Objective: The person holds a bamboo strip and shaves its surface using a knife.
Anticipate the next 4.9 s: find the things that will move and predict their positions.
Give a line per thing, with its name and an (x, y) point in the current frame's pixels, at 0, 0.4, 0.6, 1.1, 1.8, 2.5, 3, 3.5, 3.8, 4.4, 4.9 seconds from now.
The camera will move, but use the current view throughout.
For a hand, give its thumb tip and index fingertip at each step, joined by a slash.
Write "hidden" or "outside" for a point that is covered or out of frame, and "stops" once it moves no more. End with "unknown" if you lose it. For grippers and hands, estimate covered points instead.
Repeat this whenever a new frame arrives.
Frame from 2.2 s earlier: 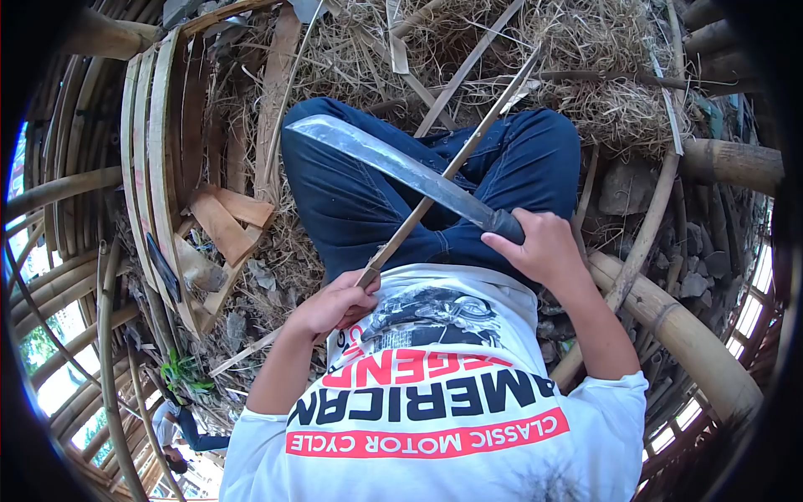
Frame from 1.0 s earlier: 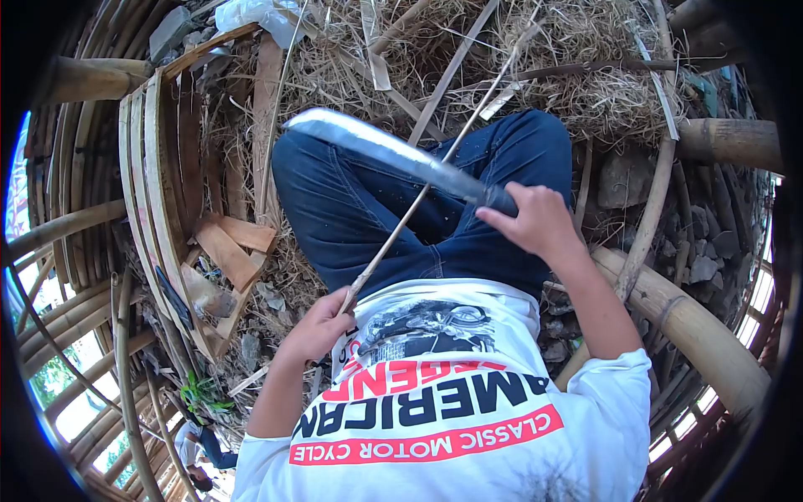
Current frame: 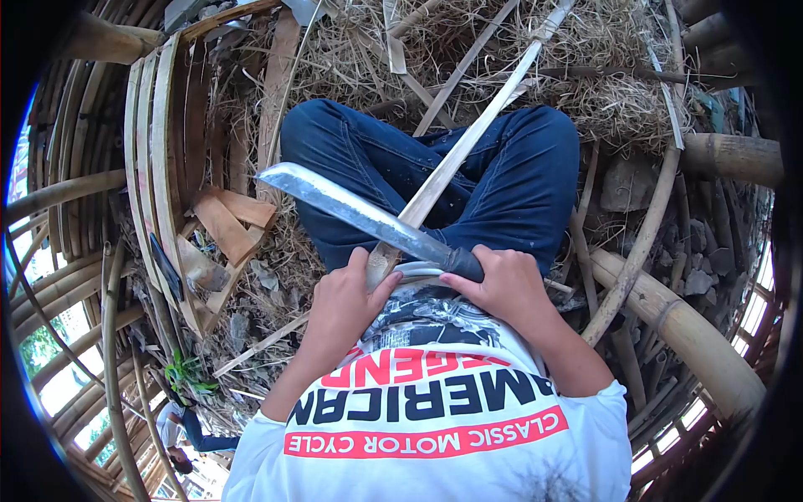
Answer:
machete with black handle: (383, 226) (469, 136) (503, 104) (386, 223) (466, 138) (483, 107) (391, 220) (385, 231) (400, 215) (470, 142) (420, 163)
long flat bamboo strip: (442, 176) (439, 177) (437, 176) (434, 179) (434, 184) (429, 181) (436, 179) (438, 182) (439, 188) (440, 193) (434, 174)
left hand: (396, 277)/(364, 269) (388, 286)/(355, 285) (384, 289)/(351, 287) (388, 277)/(359, 278) (383, 294)/(353, 291) (372, 294)/(345, 293) (389, 286)/(359, 280) (391, 290)/(364, 283) (391, 293)/(366, 286) (386, 304)/(362, 297) (394, 279)/(361, 274)
right hand: (445, 279)/(482, 272) (512, 200)/(538, 209) (537, 162)/(557, 179) (452, 282)/(486, 271) (511, 195)/(539, 204) (515, 167)/(544, 172) (466, 260)/(481, 246) (460, 271)/(475, 259) (472, 260)/(484, 249) (527, 204)/(534, 197) (483, 239)/(503, 228)

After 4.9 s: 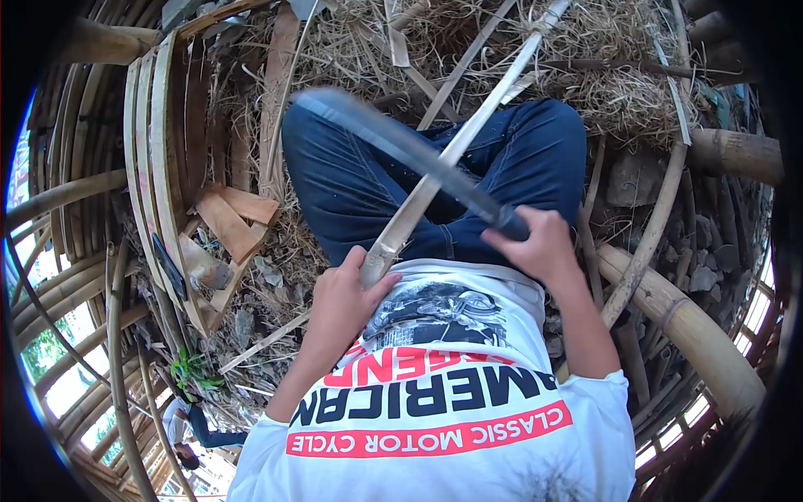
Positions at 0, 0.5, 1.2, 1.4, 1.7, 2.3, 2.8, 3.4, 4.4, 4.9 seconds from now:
machete with black handle: (424, 158) (405, 207) (418, 174) (472, 126) (472, 124) (499, 81) (501, 73) (504, 60) (476, 134) (476, 129)
long flat bamboo strip: (439, 169) (446, 176) (442, 172) (439, 185) (436, 183) (425, 194) (418, 196) (413, 200) (425, 167) (422, 161)
left hand: (399, 277)/(365, 272) (404, 284)/(376, 274) (394, 284)/(366, 278) (389, 297)/(362, 290) (387, 295)/(359, 289) (370, 313)/(345, 306) (354, 329)/(327, 317) (341, 339)/(323, 322) (366, 277)/(373, 257) (365, 268)/(369, 265)
right hand: (490, 236)/(509, 225) (463, 256)/(499, 245) (476, 222)/(515, 215) (518, 177)/(545, 186) (517, 172)/(545, 178) (532, 135)/(555, 152) (535, 121)/(556, 133) (538, 108)/(559, 123) (512, 190)/(486, 210) (518, 176)/(494, 185)

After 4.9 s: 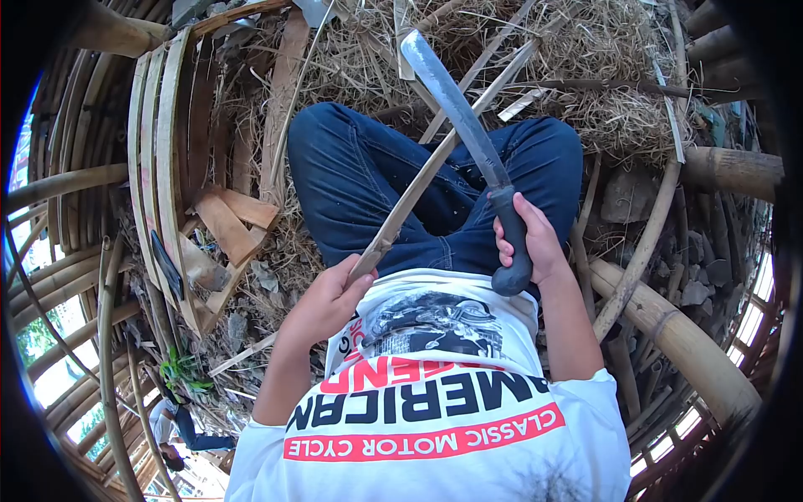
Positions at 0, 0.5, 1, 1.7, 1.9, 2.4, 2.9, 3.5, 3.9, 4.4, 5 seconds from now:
machete with black handle: (479, 144) (469, 166) (474, 154) (462, 160) (469, 157) (448, 176) (456, 166) (443, 178) (475, 159) (456, 171) (444, 176)
left hand: (368, 275)/(371, 272) (374, 301)/(367, 290) (357, 299)/(360, 281) (362, 293)/(367, 272) (361, 289)/(366, 268) (362, 288)/(368, 264) (363, 287)/(367, 266) (364, 287)/(367, 266) (360, 283)/(363, 253) (362, 283)/(363, 256) (364, 276)/(364, 249)
right hand: (517, 191)/(494, 199) (500, 222)/(494, 226) (499, 211)/(493, 214) (492, 214)/(476, 211) (499, 208)/(485, 206) (486, 227)/(479, 231) (484, 217)/(470, 213) (485, 232)/(470, 227) (496, 214)/(481, 210) (492, 227)/(478, 222) (482, 231)/(470, 229)

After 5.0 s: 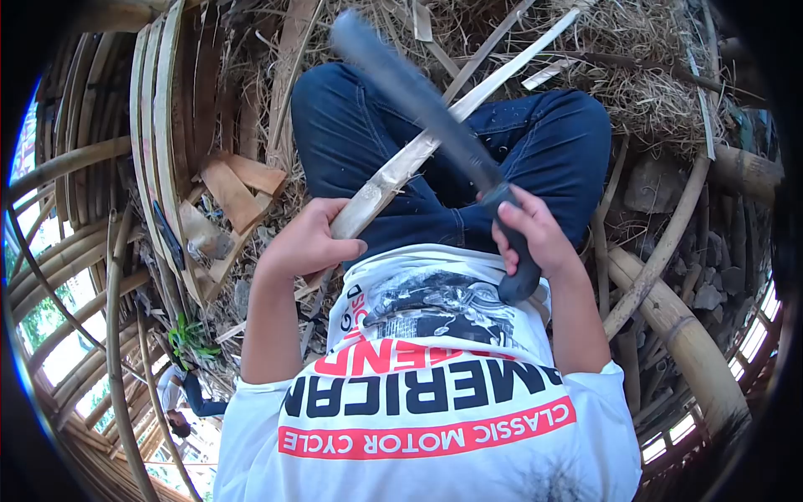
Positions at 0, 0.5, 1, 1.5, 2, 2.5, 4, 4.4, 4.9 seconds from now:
machete with black handle: (459, 143) (433, 158) (502, 102) (386, 161) (426, 146) (529, 84) (448, 127) (534, 79) (406, 163)
long flat bamboo strip: (427, 141) (420, 134) (429, 130) (453, 161) (461, 158) (453, 169) (449, 160) (452, 150) (458, 155)
left hand: (365, 250)/(368, 219) (358, 247)/(362, 219) (364, 250)/(366, 213) (396, 254)/(407, 251) (405, 259)/(412, 259) (384, 281)/(393, 277) (385, 270)/(392, 266) (368, 279)/(376, 271) (390, 277)/(395, 269)
right hand: (500, 207)/(486, 204) (487, 225)/(478, 222) (515, 215)/(531, 180) (472, 245)/(480, 208) (506, 220)/(511, 194) (565, 163)/(575, 148) (530, 191)/(537, 177) (567, 154)/(579, 142) (503, 227)/(508, 211)

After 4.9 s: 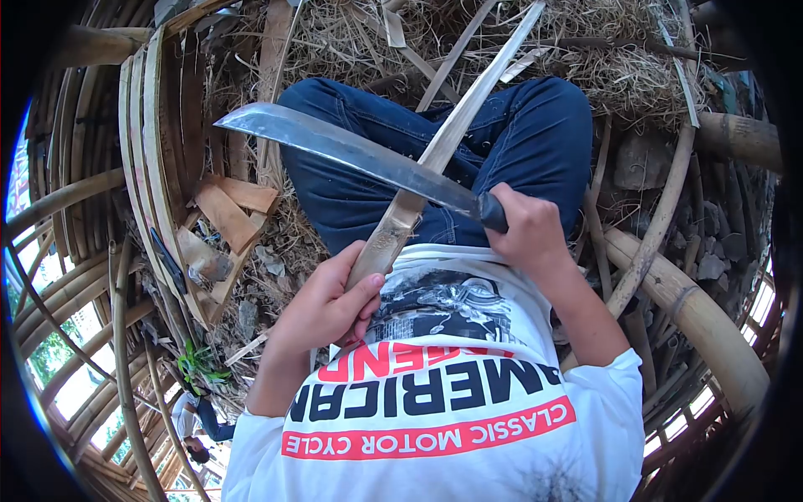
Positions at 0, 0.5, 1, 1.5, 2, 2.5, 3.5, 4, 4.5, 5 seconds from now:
machete with black handle: (389, 167) (518, 66) (396, 190) (439, 117) (541, 54) (413, 133) (507, 59) (397, 188) (443, 105) (489, 74)
long flat bamboo strip: (437, 153) (430, 168) (438, 155) (430, 166) (419, 180) (441, 154) (444, 144) (457, 130) (454, 147) (457, 123)
left hand: (383, 278)/(387, 270) (371, 301)/(379, 291) (385, 274)/(391, 269) (380, 284)/(388, 276) (355, 311)/(364, 306) (391, 274)/(397, 267) (373, 288)/(380, 280) (401, 286)/(389, 264) (388, 312)/(385, 284) (367, 291)/(377, 266)
right hand: (491, 219)/(494, 202) (562, 127)/(571, 115) (502, 233)/(505, 219) (523, 175)/(528, 160) (573, 104)/(580, 92) (507, 214)/(514, 202) (567, 126)/(574, 117) (496, 232)/(501, 221) (533, 173)/(543, 165) (545, 166)/(555, 155)

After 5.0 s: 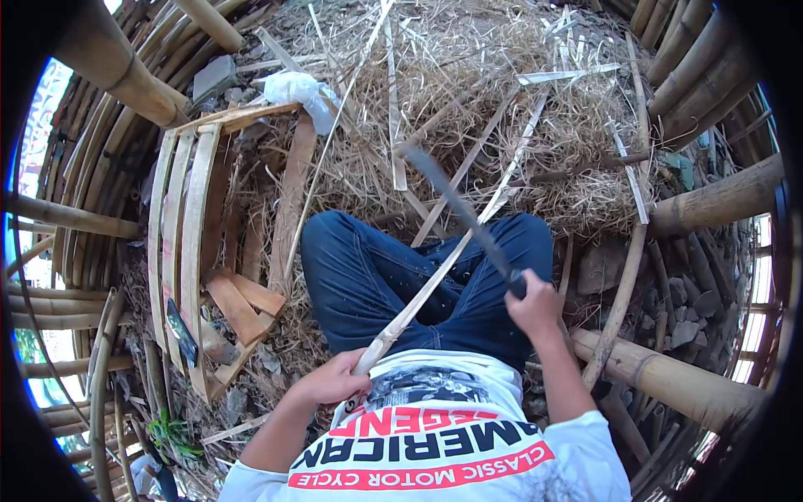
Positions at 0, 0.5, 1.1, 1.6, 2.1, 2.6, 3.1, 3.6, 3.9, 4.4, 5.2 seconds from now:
machete with black handle: (470, 222) (384, 298) (427, 263) (454, 223) (433, 241) (463, 217) (463, 217) (433, 243) (410, 271) (462, 203) (388, 300)
left hand: (375, 384)/(382, 367) (378, 379)/(385, 367) (378, 389)/(377, 376) (379, 383)/(391, 362) (371, 389)/(387, 368) (369, 382)/(386, 364) (367, 393)/(382, 374) (375, 381)/(387, 364) (376, 384)/(383, 363) (372, 392)/(383, 371) (373, 370)/(366, 348)
right hand: (510, 290)/(518, 281) (452, 338)/(459, 328) (487, 307)/(497, 298) (498, 289)/(505, 282) (493, 292)/(503, 284) (500, 286)/(508, 280) (513, 268)/(520, 259) (488, 302)/(498, 294) (477, 316)/(486, 303) (511, 256)/(517, 247) (440, 347)/(468, 332)

